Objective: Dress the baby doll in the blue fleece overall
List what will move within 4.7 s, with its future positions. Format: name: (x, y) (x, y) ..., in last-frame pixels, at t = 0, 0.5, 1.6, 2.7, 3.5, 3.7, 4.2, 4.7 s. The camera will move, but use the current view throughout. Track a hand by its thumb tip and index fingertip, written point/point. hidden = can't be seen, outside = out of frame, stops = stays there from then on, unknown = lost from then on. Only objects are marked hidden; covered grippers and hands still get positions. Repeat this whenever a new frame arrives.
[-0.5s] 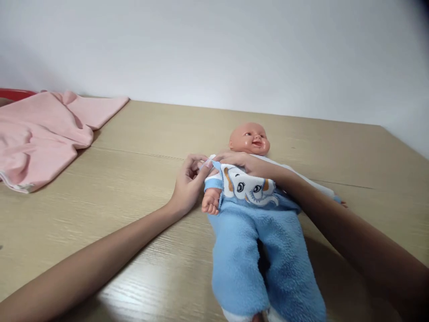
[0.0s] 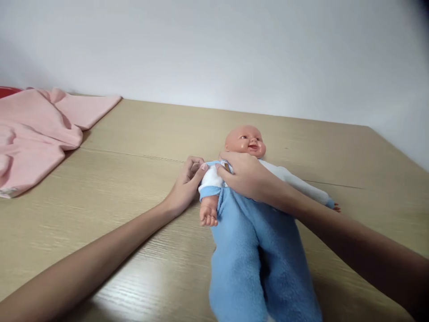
baby doll in white shirt: (247, 177) (246, 178) (245, 178) (237, 184) (245, 180) (246, 182) stops
blue fleece overall: (257, 234) (259, 237) (257, 241) (256, 241) (256, 236) (259, 240) (261, 246) (257, 245)
left hand: (209, 164)/(204, 168) (223, 160)/(218, 164) unknown
right hand: (220, 166)/(223, 173) (219, 159)/(223, 165) (232, 158)/(228, 160) (299, 197)/(307, 178) (290, 188)/(287, 186) (286, 203)/(282, 194) (303, 226)/(291, 202) (291, 202)/(291, 190)

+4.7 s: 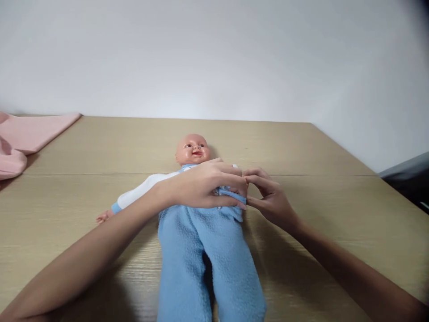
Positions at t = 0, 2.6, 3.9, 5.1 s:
blue fleece overall: (204, 241) (203, 242) (207, 240) (215, 232)
left hand: (245, 207)/(244, 202) (216, 170)/(223, 167) (211, 152)/(207, 150) (275, 171)/(269, 157)

